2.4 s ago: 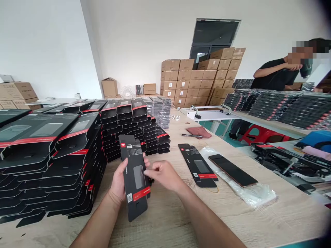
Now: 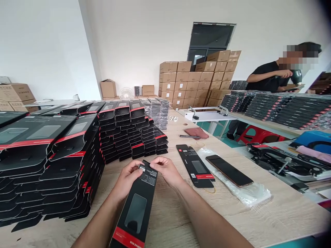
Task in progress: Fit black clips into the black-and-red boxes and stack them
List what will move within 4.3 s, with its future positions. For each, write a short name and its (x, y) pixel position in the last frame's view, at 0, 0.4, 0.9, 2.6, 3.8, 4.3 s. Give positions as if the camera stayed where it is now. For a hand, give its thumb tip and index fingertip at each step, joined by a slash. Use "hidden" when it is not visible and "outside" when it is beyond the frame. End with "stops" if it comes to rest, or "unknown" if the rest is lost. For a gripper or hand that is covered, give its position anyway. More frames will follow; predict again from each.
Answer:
black-and-red box: (137, 207) (140, 209) (139, 208) (159, 130) stops
black-and-red box: (195, 165) (195, 165) (195, 165) hidden (137, 147) (139, 144)
left hand: (145, 169)/(146, 167) (145, 170)/(145, 160) (144, 168)/(147, 163) (133, 161)/(133, 153) (141, 170)/(143, 166) (137, 169)/(140, 166)

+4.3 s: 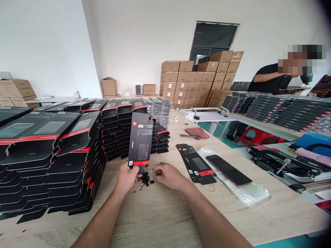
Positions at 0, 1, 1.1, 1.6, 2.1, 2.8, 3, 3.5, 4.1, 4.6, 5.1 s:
black-and-red box: (141, 143) (138, 141) (138, 140) (136, 141) (138, 143) (137, 181) (141, 192) (144, 193) (145, 178) (148, 188) (142, 202)
left hand: (139, 167)/(142, 164) (141, 163)/(144, 161) (141, 163)/(144, 160) (141, 163)/(144, 163) (146, 165)/(150, 163) (136, 158)/(150, 163) (146, 167)/(156, 176) (142, 162)/(159, 177) (140, 160)/(142, 160) (142, 161)/(139, 152) (147, 169)/(149, 163)
right hand: (159, 176)/(156, 175) (159, 172)/(157, 173) (158, 170)/(156, 172) (153, 167)/(151, 169) (149, 166)/(146, 165) (151, 164)/(153, 162) (155, 161)/(154, 155) (157, 163)/(152, 164) (148, 168)/(145, 165) (151, 163)/(151, 152) (154, 161)/(155, 161)

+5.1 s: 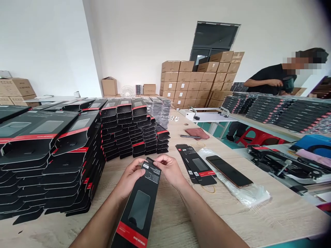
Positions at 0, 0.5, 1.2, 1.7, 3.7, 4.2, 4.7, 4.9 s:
black-and-red box: (141, 204) (143, 206) (150, 186) (164, 134) (159, 125) stops
black-and-red box: (197, 164) (197, 164) (197, 164) (197, 164) (186, 124) (145, 149) (141, 143) (136, 142)
left hand: (146, 170)/(148, 164) (148, 173)/(148, 158) (137, 159)/(134, 153) (129, 155)/(120, 145) (140, 161)/(141, 155) (148, 174)/(151, 167) (140, 165)/(143, 164) (142, 164)/(143, 159)
right hand: (153, 162)/(154, 162) (155, 163)/(156, 166) (154, 161)/(151, 149) (168, 154)/(173, 135) (188, 127)/(185, 127) (153, 151)/(148, 149) (152, 185)/(152, 182) (156, 170)/(153, 171)

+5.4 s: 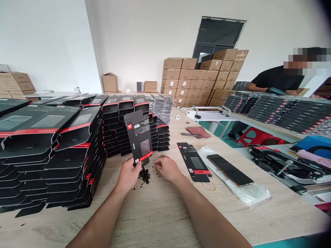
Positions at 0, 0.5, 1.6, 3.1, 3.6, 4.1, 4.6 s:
black-and-red box: (139, 138) (138, 138) (145, 154) (143, 176) (149, 187) (142, 196) (145, 200)
left hand: (143, 161)/(145, 157) (142, 160)/(144, 156) (151, 166)/(154, 161) (137, 153)/(140, 155) (144, 158)/(140, 149) (149, 163)/(150, 159) (152, 169)/(152, 155)
right hand: (157, 165)/(156, 166) (161, 165)/(159, 166) (155, 155)/(155, 160) (147, 171)/(142, 171) (152, 159)/(151, 150) (156, 157)/(156, 157) (157, 160)/(159, 163)

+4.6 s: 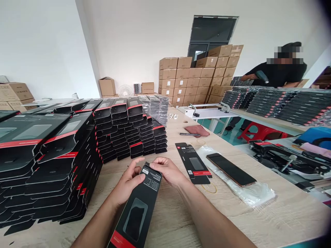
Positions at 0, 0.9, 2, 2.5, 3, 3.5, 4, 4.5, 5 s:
black-and-red box: (138, 209) (138, 197) (169, 118) (156, 119) stops
black-and-red box: (193, 163) (193, 163) (193, 163) (193, 163) (196, 161) (156, 137) (134, 140) (133, 138) (127, 144)
left hand: (144, 174)/(145, 159) (133, 161)/(133, 153) (124, 156)/(115, 146) (121, 157)/(116, 147) (126, 159)/(129, 157) (139, 167)/(149, 167) (136, 167)/(137, 163) (131, 164)/(135, 159) (135, 163)/(137, 160)
right hand: (151, 164)/(153, 167) (146, 166)/(142, 153) (168, 128)/(175, 118) unknown

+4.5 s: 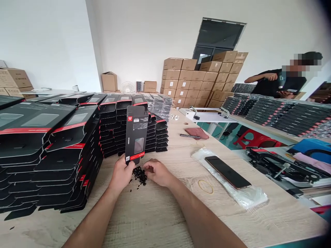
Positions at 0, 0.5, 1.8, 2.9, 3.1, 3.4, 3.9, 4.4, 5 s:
black-and-red box: (137, 135) (130, 141) (141, 150) (137, 186) (144, 187) (155, 181) (140, 175) (144, 187) (135, 200)
left hand: (134, 161)/(138, 156) (137, 160)/(139, 157) (147, 168)/(151, 162) (138, 162)/(153, 168) (139, 162)/(159, 178) (154, 174)/(153, 179) (134, 153)/(137, 154) (141, 160)/(133, 147) (142, 164)/(145, 161)
right hand: (146, 172)/(142, 170) (157, 167)/(155, 169) (152, 153)/(149, 157) (162, 156)/(157, 149) (156, 158)/(149, 159) (155, 153)/(152, 154) (143, 164)/(138, 165) (149, 157)/(150, 148) (150, 157)/(149, 156)

